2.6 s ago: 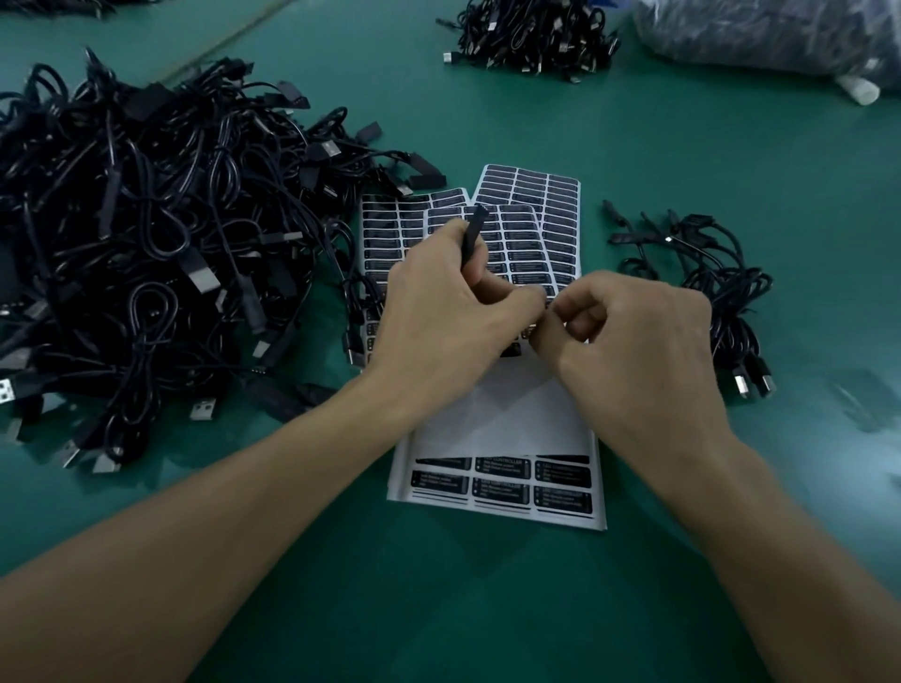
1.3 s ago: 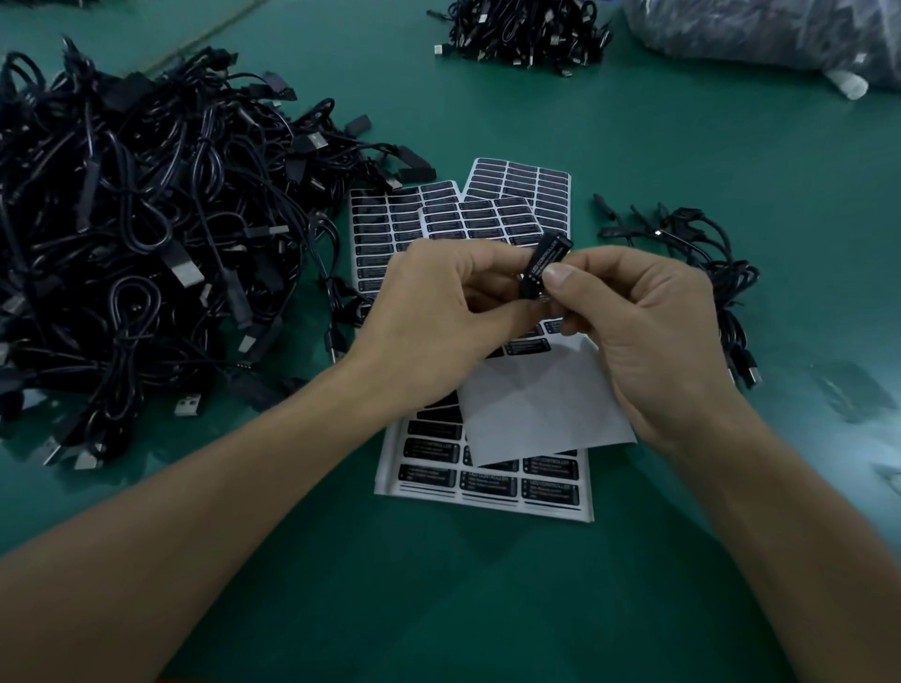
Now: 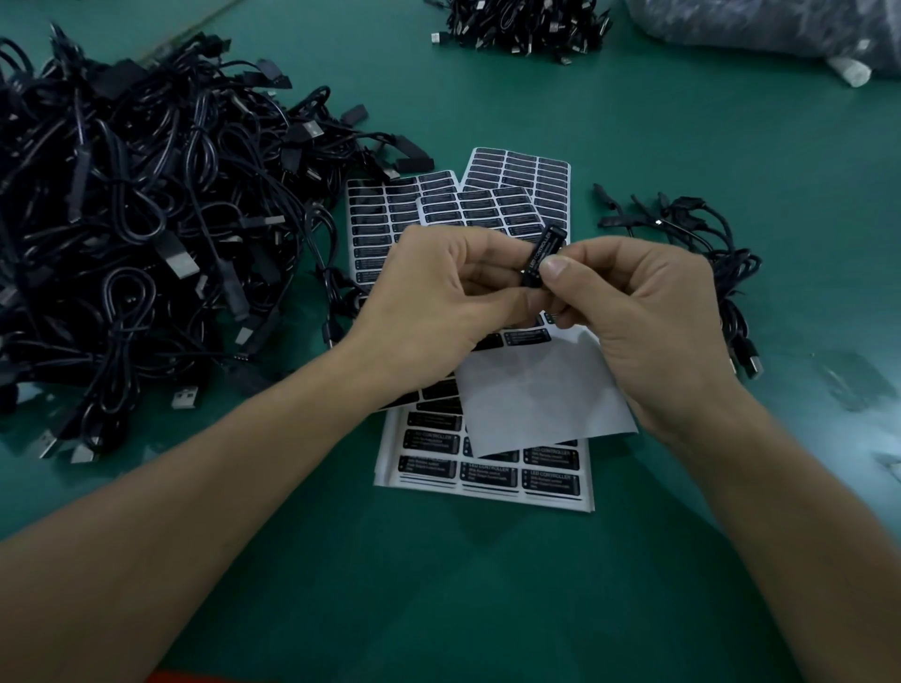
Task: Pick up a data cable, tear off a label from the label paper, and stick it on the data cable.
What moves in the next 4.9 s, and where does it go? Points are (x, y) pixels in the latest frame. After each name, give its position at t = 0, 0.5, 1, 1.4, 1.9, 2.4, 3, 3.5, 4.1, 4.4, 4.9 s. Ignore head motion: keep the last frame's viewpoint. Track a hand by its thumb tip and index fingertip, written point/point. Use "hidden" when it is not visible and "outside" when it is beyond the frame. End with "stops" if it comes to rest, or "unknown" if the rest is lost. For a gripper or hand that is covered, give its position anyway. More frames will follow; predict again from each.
black USB data cable: (346, 296) (346, 295) (347, 295) (346, 294) (346, 294) (345, 293) (453, 316) (671, 276) hidden hidden hidden
black USB data cable: hidden hidden hidden hidden hidden hidden hidden (337, 274) (370, 248) (475, 192) (534, 248)
small black label: (545, 253) (547, 249) (548, 250) (548, 252) (547, 251) (550, 254) (425, 138) hidden hidden hidden hidden
left hand: (547, 306)/(558, 273) (532, 286)/(547, 268) (534, 287)/(545, 267) (535, 288)/(547, 270) (534, 287)/(549, 274) (549, 274)/(548, 276) (460, 132)/(443, 140) (381, 183)/(359, 206) (370, 206)/(378, 206) (469, 185)/(481, 163) (500, 252)/(532, 223)
right hand: (541, 263)/(542, 275) (540, 264)/(541, 276) (542, 264)/(545, 276) (541, 268)/(548, 280) (539, 261)/(565, 254) (580, 215)/(548, 271) (456, 294)/(468, 300) (688, 206)/(664, 217) (557, 260)/(561, 251) (536, 254)/(524, 199) (630, 194)/(654, 151)

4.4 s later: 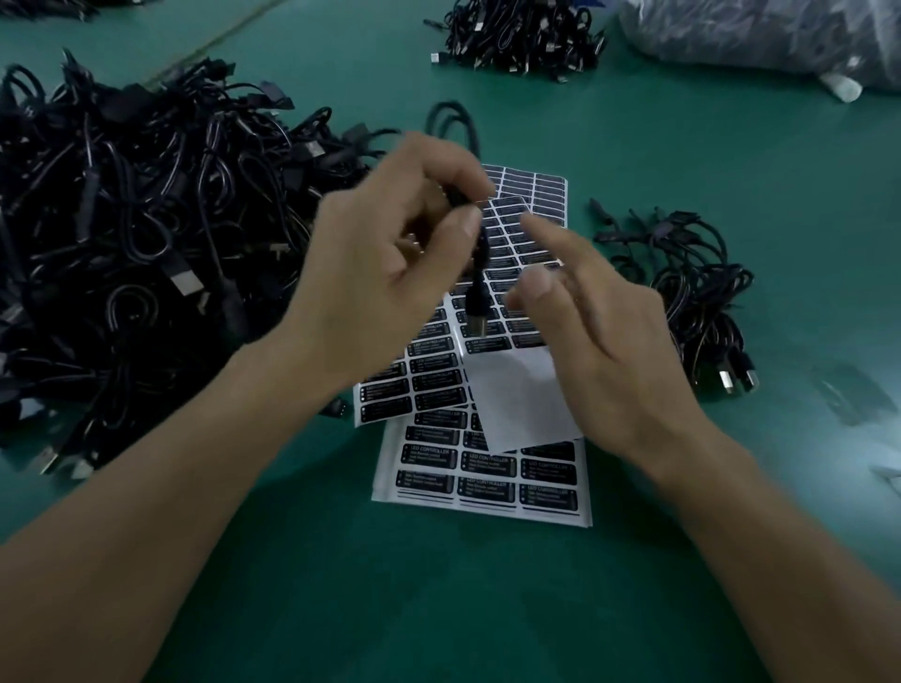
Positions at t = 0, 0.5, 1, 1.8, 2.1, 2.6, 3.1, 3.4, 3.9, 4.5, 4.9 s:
black USB data cable: (472, 211) (531, 265) (437, 242) (336, 295) (342, 291) (337, 289) (340, 292) (340, 292) (338, 296) stops
partly used label sheet: (507, 313) (507, 313) (507, 313) (507, 313) (510, 319) (506, 309) (507, 301) (507, 299) (502, 301) (499, 331) (496, 329)
small black label: (529, 339) (529, 339) (529, 339) (529, 339) (529, 339) (529, 339) hidden hidden hidden (508, 322) (519, 318)
left hand: (466, 204)/(477, 184) (497, 269)/(528, 241) (417, 222)/(448, 220) (525, 290)/(506, 310) (504, 281)/(495, 311) (473, 267)/(509, 238) (534, 323)/(513, 317) (527, 320)/(513, 321) (520, 313)/(518, 326) (497, 284)/(502, 302) (504, 279)/(511, 292)
right hand: (532, 271)/(520, 217) (624, 212)/(647, 170) (657, 220)/(627, 216) (569, 263)/(555, 253) (508, 327)/(542, 278) (551, 318)/(552, 258) (537, 305)/(561, 297) (529, 308)/(553, 310) (537, 309)/(562, 307) (516, 323)/(562, 309) (498, 331)/(520, 316)

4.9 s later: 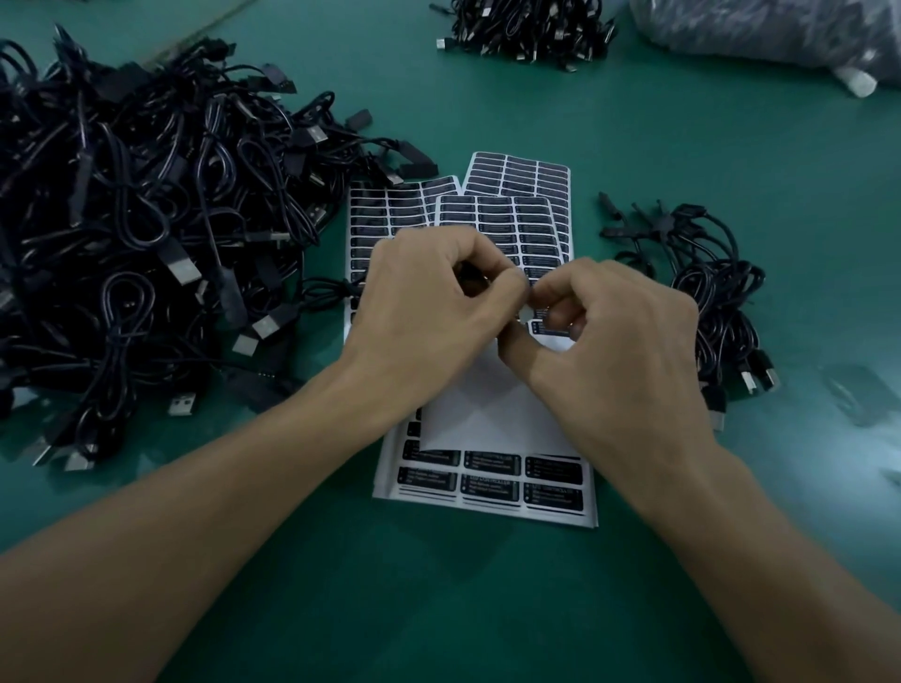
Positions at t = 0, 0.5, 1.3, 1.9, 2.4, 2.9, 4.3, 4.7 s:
black USB data cable: (338, 292) (337, 296) (357, 313) (356, 314) (339, 318) (327, 322) (341, 317) (342, 317)
partly used label sheet: (503, 324) (506, 332) (518, 326) (505, 338) (502, 337) (502, 348) stops
small black label: (525, 313) (538, 289) (563, 244) (560, 255) (558, 252) (549, 259) stops
left hand: (511, 272)/(518, 286) (520, 279)/(525, 298) (533, 264)/(534, 252) (524, 284)/(544, 305) (519, 280)/(542, 305) (524, 295)/(548, 324) (521, 299)/(539, 326) (524, 296)/(534, 332)
right hand: (503, 325)/(526, 311) (504, 311)/(526, 309) (558, 256)/(565, 257) (563, 260)/(564, 261) (561, 261)/(558, 267) (555, 267)/(546, 274) stops

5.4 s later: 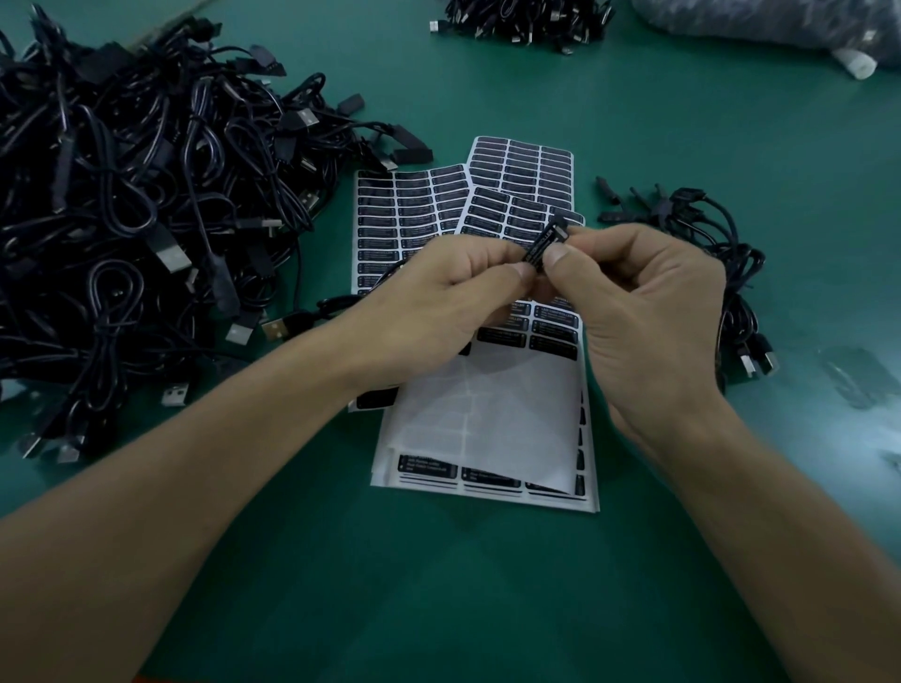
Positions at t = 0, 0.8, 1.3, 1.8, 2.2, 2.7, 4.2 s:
black USB data cable: (342, 303) (349, 306) (351, 303) (323, 292) (500, 316) (541, 301) hidden
small black label: (546, 242) (551, 242) (556, 239) (532, 222) (562, 193) (466, 79) hidden
left hand: (517, 267)/(539, 310) (518, 265)/(524, 318) (519, 267)/(522, 318) (518, 226)/(532, 211) (549, 209)/(555, 191) (353, 98)/(408, 177) (383, 83)/(367, 87)
right hand: (544, 252)/(550, 256) (534, 258)/(553, 265) (531, 251)/(550, 227) (553, 248)/(528, 209) (444, 317)/(465, 322) (536, 224)/(515, 247) (548, 262)/(545, 256)

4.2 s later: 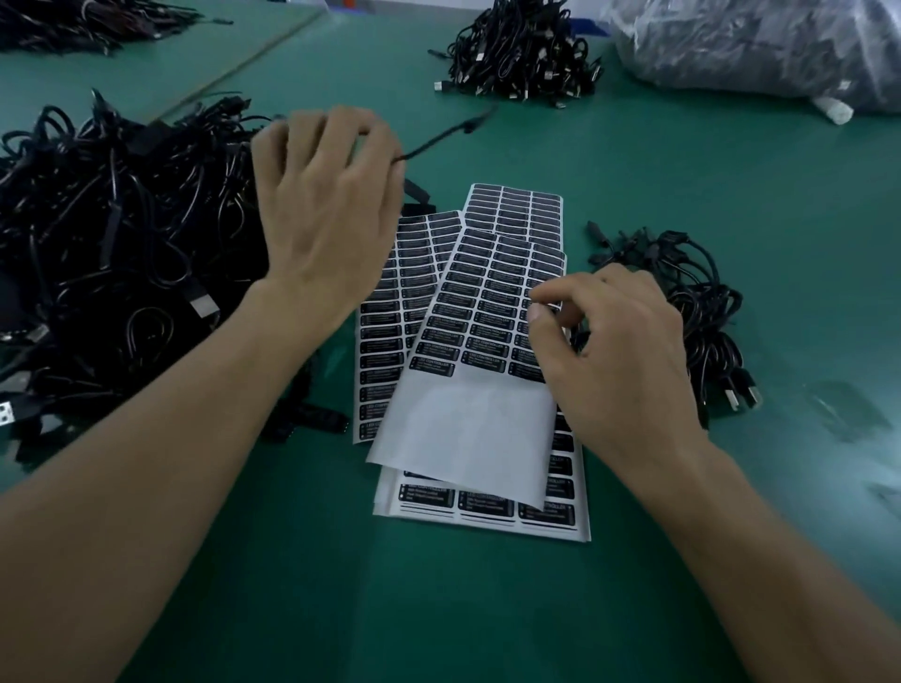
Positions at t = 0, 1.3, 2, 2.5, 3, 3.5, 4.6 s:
black USB data cable: (394, 159) (455, 275) (436, 281) (450, 298) (464, 296) (465, 292) (433, 261)
partly used label sheet: (481, 352) (492, 351) (501, 309) (493, 278) (529, 271) (529, 264) (532, 284)
left hand: (389, 150)/(375, 152) (472, 277)/(432, 302) (488, 343)/(424, 306) (516, 358)/(441, 323) (515, 335)/(468, 316) (552, 340)/(452, 321) (497, 339)/(426, 295)
right hand: (538, 304)/(536, 298) (492, 352)/(546, 273) (500, 353)/(561, 369) (495, 335)/(523, 249) (530, 318)/(550, 270) (528, 325)/(520, 294) (532, 335)/(531, 293)

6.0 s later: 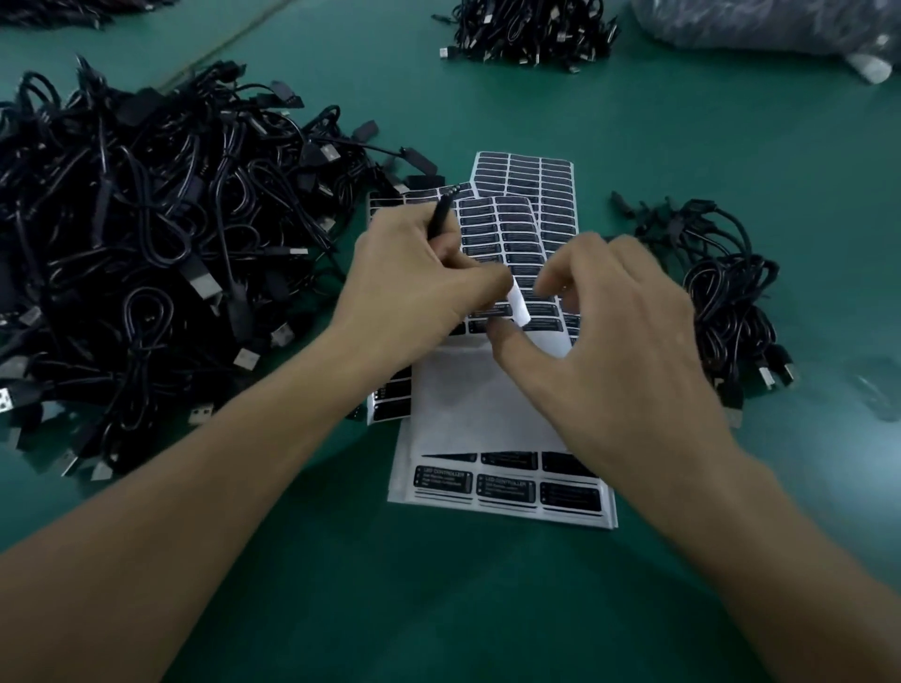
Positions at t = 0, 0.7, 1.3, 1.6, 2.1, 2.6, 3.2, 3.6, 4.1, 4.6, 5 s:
black USB data cable: (438, 223) (456, 198) (516, 252) (494, 319) (488, 323) (481, 326) (481, 329) (475, 333) (466, 340) stops
small black label: (517, 303) (556, 251) (552, 237) (558, 235) (556, 237) (542, 249) stops
left hand: (494, 285)/(432, 263) (462, 215)/(496, 269) (520, 249)/(529, 272) (526, 275)/(533, 275) (531, 302)/(530, 267) (538, 295)/(534, 269) (540, 296)/(537, 272) (542, 296)/(536, 269) (534, 285)/(537, 267) (530, 288)/(542, 270) (532, 285)/(552, 273)
right hand: (494, 319)/(539, 302) (553, 257)/(556, 269) (557, 253)/(558, 250) (556, 252)/(563, 247) (551, 253)/(563, 248) (540, 262)/(544, 258) (542, 261)/(542, 262) (543, 259)/(546, 260) (539, 262)/(541, 261) (541, 265)/(544, 263) (539, 268)/(546, 269)

